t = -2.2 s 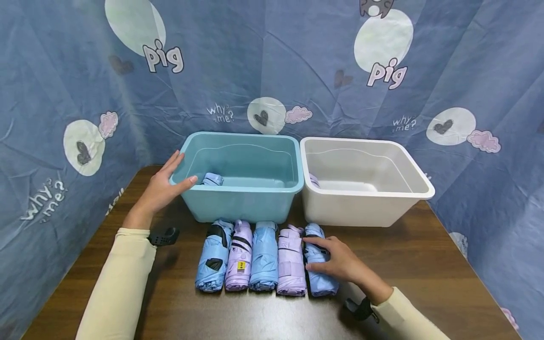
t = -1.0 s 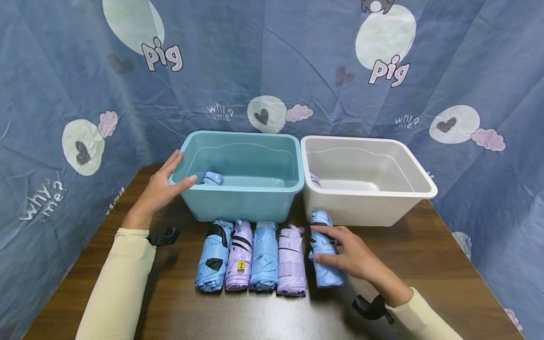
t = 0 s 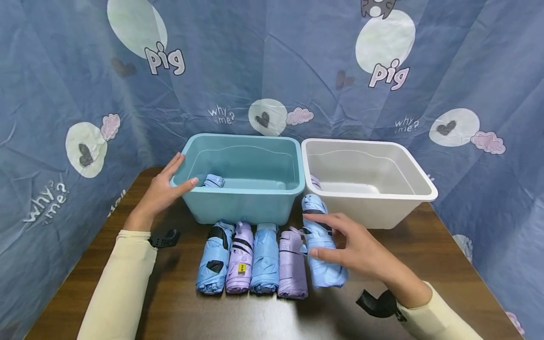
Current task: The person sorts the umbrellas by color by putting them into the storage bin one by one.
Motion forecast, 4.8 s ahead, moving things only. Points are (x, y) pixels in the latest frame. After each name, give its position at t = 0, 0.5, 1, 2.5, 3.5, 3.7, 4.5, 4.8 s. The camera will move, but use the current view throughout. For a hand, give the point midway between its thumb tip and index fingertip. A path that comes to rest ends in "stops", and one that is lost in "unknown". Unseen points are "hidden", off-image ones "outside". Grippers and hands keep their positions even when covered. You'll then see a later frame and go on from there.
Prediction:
light blue folded umbrella with black trim: (322, 242) (309, 223) (290, 197) (241, 154) (237, 164) (238, 166) (239, 175) (236, 180)
right hand: (300, 233) (285, 214) (267, 187) (226, 142) (223, 154) (224, 157) (224, 173) (226, 172)

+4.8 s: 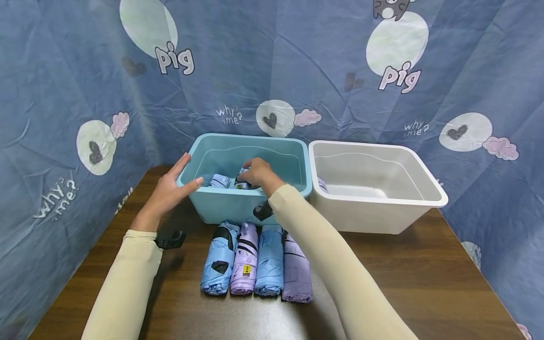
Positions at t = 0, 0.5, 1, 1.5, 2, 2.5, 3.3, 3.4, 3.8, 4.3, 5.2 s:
right hand: (233, 172) (234, 171) (234, 166) (238, 168) (249, 170) (256, 176) (274, 194) (276, 199) (284, 213) (289, 230) (292, 252)

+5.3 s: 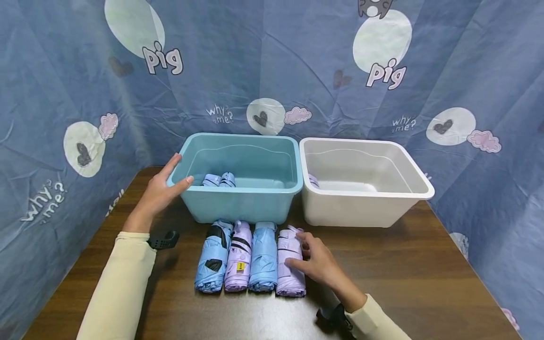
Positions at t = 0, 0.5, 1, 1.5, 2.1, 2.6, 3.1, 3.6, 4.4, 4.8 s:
lavender folded umbrella: (290, 262) (290, 261) (291, 261) (291, 261) (300, 253) (318, 245) (334, 238) (339, 239) (354, 208) (359, 184)
right hand: (283, 246) (281, 247) (275, 246) (273, 252) (284, 247) (302, 238) (317, 232) (323, 231) (338, 201) (344, 177)

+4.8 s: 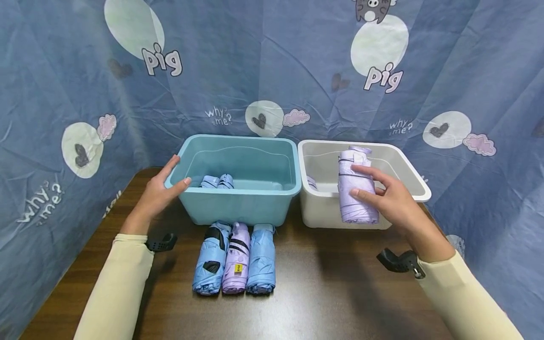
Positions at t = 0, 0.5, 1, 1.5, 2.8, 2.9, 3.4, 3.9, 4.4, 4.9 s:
lavender folded umbrella: (357, 186) (356, 166) (356, 158) (355, 161) (352, 178) (352, 179) (332, 187) stops
right hand: (342, 179) (343, 158) (344, 152) (342, 154) (337, 178) (337, 179) (340, 178) (340, 172) (340, 163) (334, 163)

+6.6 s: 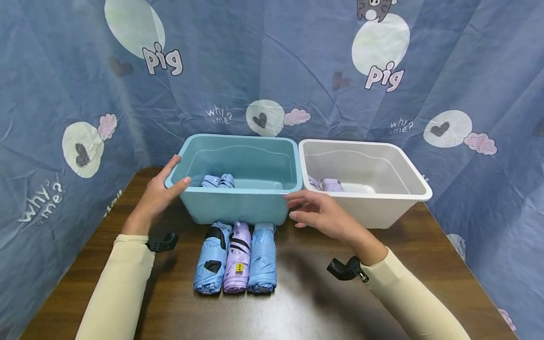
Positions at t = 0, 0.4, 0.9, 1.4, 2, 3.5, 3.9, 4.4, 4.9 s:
plain light blue folded umbrella: (263, 258) (263, 258) (263, 258) (263, 257) (265, 258) (272, 254) (271, 249) (267, 234) (262, 208)
right hand: (279, 206) (266, 225) (257, 237) (249, 236) (249, 242) (255, 241) (252, 237) (249, 224) (246, 196)

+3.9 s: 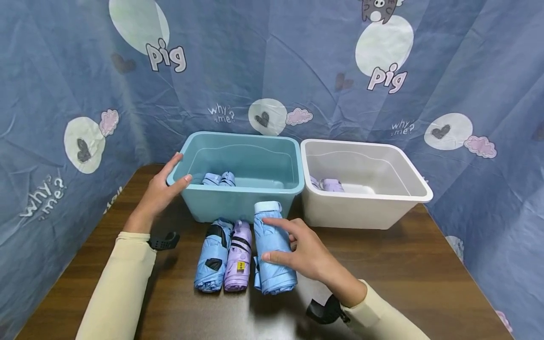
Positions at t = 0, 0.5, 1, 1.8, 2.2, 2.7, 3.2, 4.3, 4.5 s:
plain light blue folded umbrella: (274, 248) (271, 233) (266, 207) (263, 156) (257, 150) (255, 157) (256, 165) (257, 175) (249, 181)
right hand: (255, 235) (252, 222) (250, 195) (249, 145) (247, 138) (246, 144) (244, 157) (245, 173) (244, 172)

